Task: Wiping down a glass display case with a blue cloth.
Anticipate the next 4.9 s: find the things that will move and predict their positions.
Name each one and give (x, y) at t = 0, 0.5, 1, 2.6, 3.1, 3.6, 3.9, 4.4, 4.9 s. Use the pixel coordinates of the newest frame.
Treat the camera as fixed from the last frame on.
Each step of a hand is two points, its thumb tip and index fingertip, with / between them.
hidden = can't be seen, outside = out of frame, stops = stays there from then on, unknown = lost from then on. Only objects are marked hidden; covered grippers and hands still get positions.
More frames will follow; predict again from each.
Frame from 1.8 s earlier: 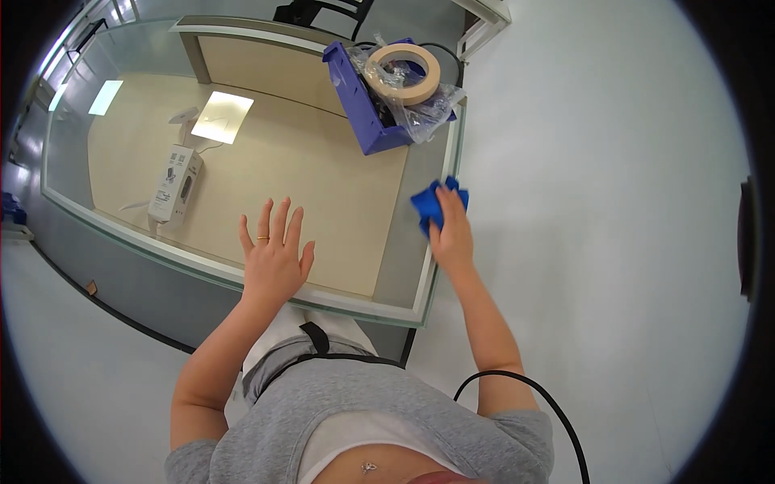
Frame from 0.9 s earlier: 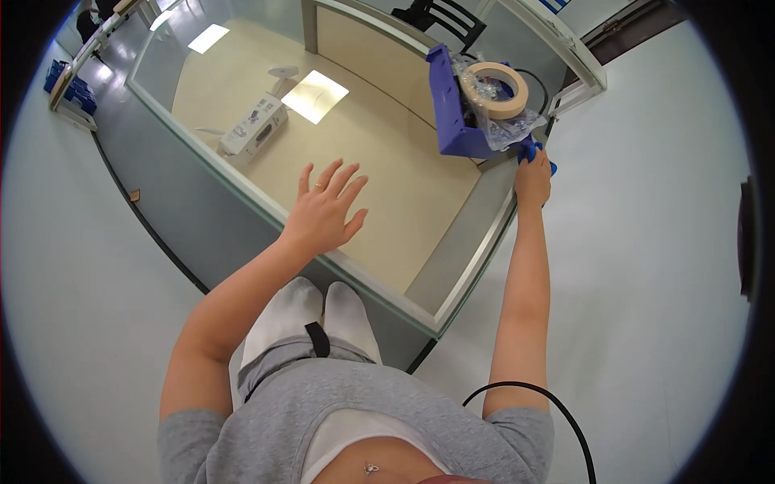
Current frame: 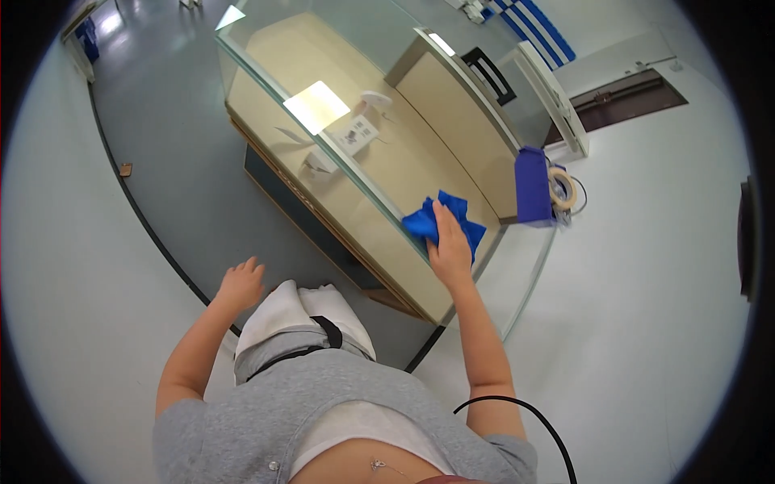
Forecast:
blue cleaning cloth: (443, 223) (462, 111) (469, 92) (434, 46) (323, 31) (315, 7) outside outside (387, 110)
left hand: (263, 288)/(263, 268) (259, 275)/(252, 263) (244, 231)/(238, 218) (123, 186)/(122, 195) (174, 101)/(172, 104) (168, 85)/(168, 87) (127, 120)/(123, 127) (162, 90)/(160, 94) (202, 68)/(204, 71)
right hand: (433, 236)/(436, 205) (448, 104)/(453, 89) (453, 82)/(461, 77) (426, 38)/(434, 34) (311, 43)/(316, 23) (307, 14)/outside outside (284, 3)/outside (380, 105)/(402, 105)

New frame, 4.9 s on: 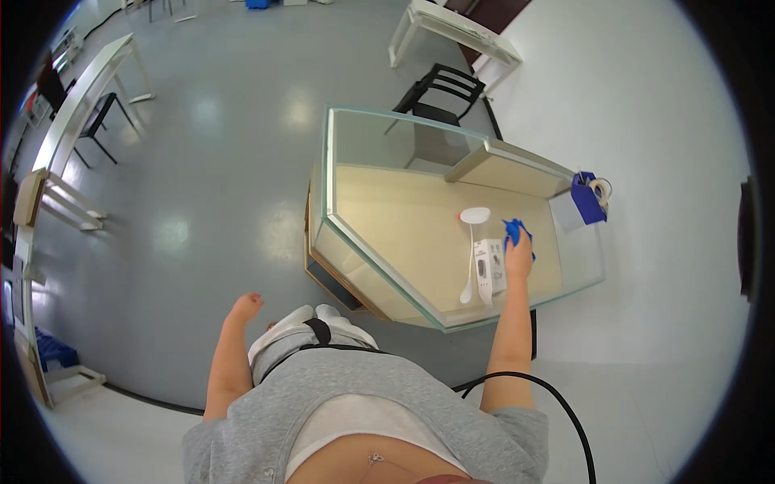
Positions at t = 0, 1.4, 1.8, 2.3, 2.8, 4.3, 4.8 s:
blue cleaning cloth: (517, 238) (470, 208) (401, 130) (349, 195) (347, 152) (354, 138) (348, 137)
left hand: (259, 301)/(255, 298) (265, 313)/(260, 311) (240, 387)/(238, 389) (254, 370)/(252, 373) (251, 332)/(246, 330) (231, 379)/(235, 384) (251, 403)/(249, 404)
right hand: (510, 237)/(520, 226) (464, 223)/(467, 200) (385, 128)/(391, 112) (346, 214)/(332, 194) (333, 156)/(330, 138) (344, 139)/(344, 120) (334, 140)/(337, 122)

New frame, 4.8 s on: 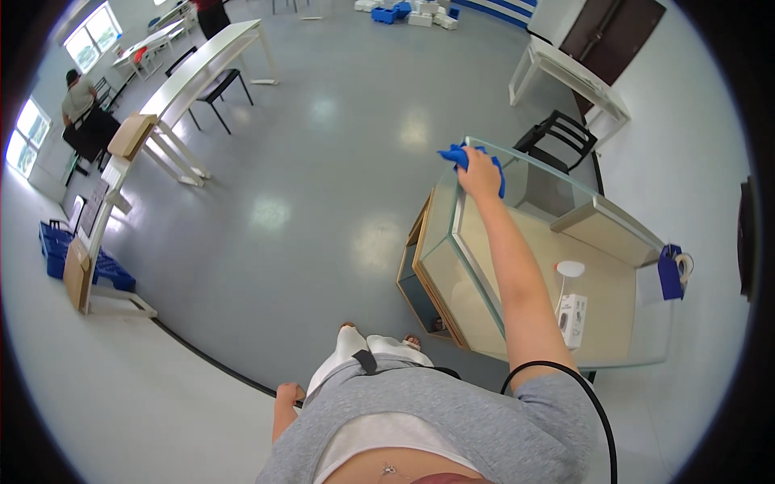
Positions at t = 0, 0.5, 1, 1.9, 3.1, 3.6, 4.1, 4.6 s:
blue cleaning cloth: (475, 167) (469, 252) (482, 227) (492, 160) (520, 254) (520, 254) (501, 234) (495, 233)
left hand: (299, 387)/(296, 387) (317, 318)/(314, 316) (295, 359)/(290, 360) (303, 295)/(301, 295) (312, 346)/(312, 347) (414, 327)/(413, 319) (523, 251)/(519, 223) (515, 238)/(509, 227)
right hand: (460, 167)/(465, 150) (459, 263)/(462, 237) (480, 240)/(480, 215) (480, 159)/(487, 146) (548, 304)/(565, 289) (540, 321)/(552, 306) (535, 335)/(548, 316) (560, 328)/(566, 309)

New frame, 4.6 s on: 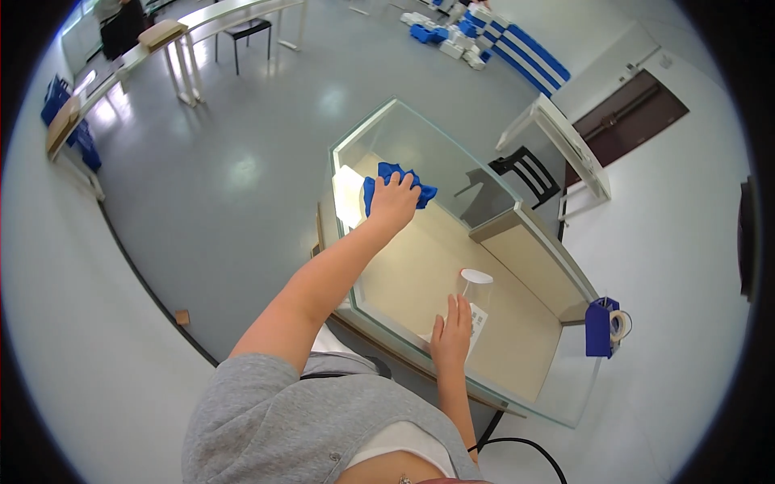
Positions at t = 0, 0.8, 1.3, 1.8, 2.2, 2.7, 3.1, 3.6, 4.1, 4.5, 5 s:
blue cleaning cloth: (396, 190) (293, 231) (339, 181) (337, 260) (341, 219) (337, 229) (335, 232) (333, 232) stops
left hand: (415, 203)/(414, 192) (286, 212)/(284, 215) (338, 167)/(332, 173) (333, 243)/(328, 253) (341, 206)/(336, 197) (341, 218)/(341, 206) (337, 222)/(339, 204) stops
right hand: (439, 319)/(451, 299) (463, 247)/(476, 225) (454, 222)/(466, 208) (457, 220)/(467, 208) (459, 222)/(469, 210) (457, 219)/(467, 206) (454, 219)/(465, 205) stops

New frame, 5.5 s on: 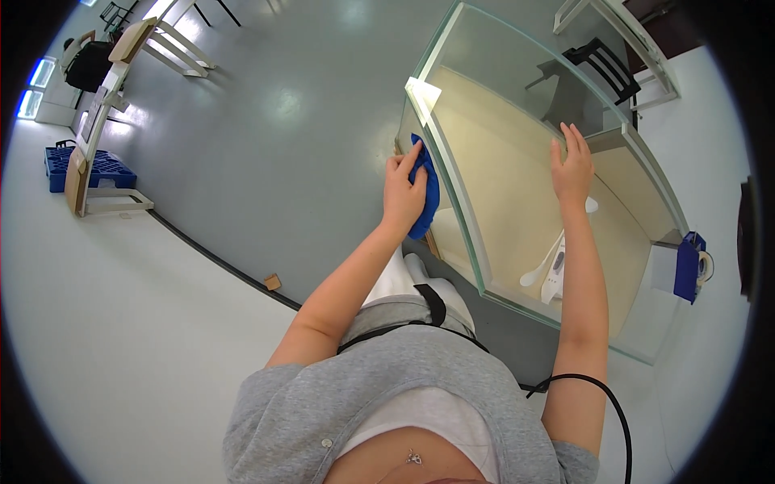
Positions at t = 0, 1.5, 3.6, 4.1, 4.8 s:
blue cleaning cloth: (424, 186) (429, 181) (428, 163) (431, 172) (422, 153)
left hand: (421, 168)/(419, 142) (428, 172)/(428, 148) (427, 146)/(422, 141) (428, 147)/(424, 147) (416, 132)/(412, 133)

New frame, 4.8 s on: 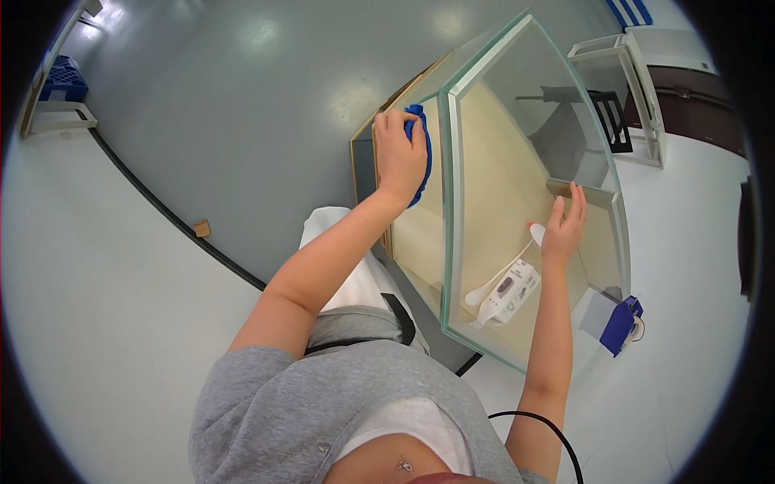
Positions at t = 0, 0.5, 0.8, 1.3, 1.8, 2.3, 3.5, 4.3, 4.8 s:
blue cleaning cloth: (418, 152) (419, 165) (426, 191) (418, 172) (423, 183) (404, 146) (378, 214) (422, 174) (380, 54)
left hand: (419, 128)/(413, 127) (426, 139)/(421, 136) (430, 162)/(424, 157) (422, 144)/(417, 143) (427, 151)/(421, 149) (405, 116)/(399, 116) (379, 184)/(374, 183) (436, 146)/(423, 131) (423, 37)/(406, 26)
right hand: (562, 199)/(574, 185) (562, 200)/(573, 186) (563, 201)/(574, 187) (559, 201)/(571, 185) (561, 199)/(573, 185) (563, 202)/(575, 186) (559, 200)/(572, 186) (539, 173)/(555, 162) (537, 180)/(554, 169)

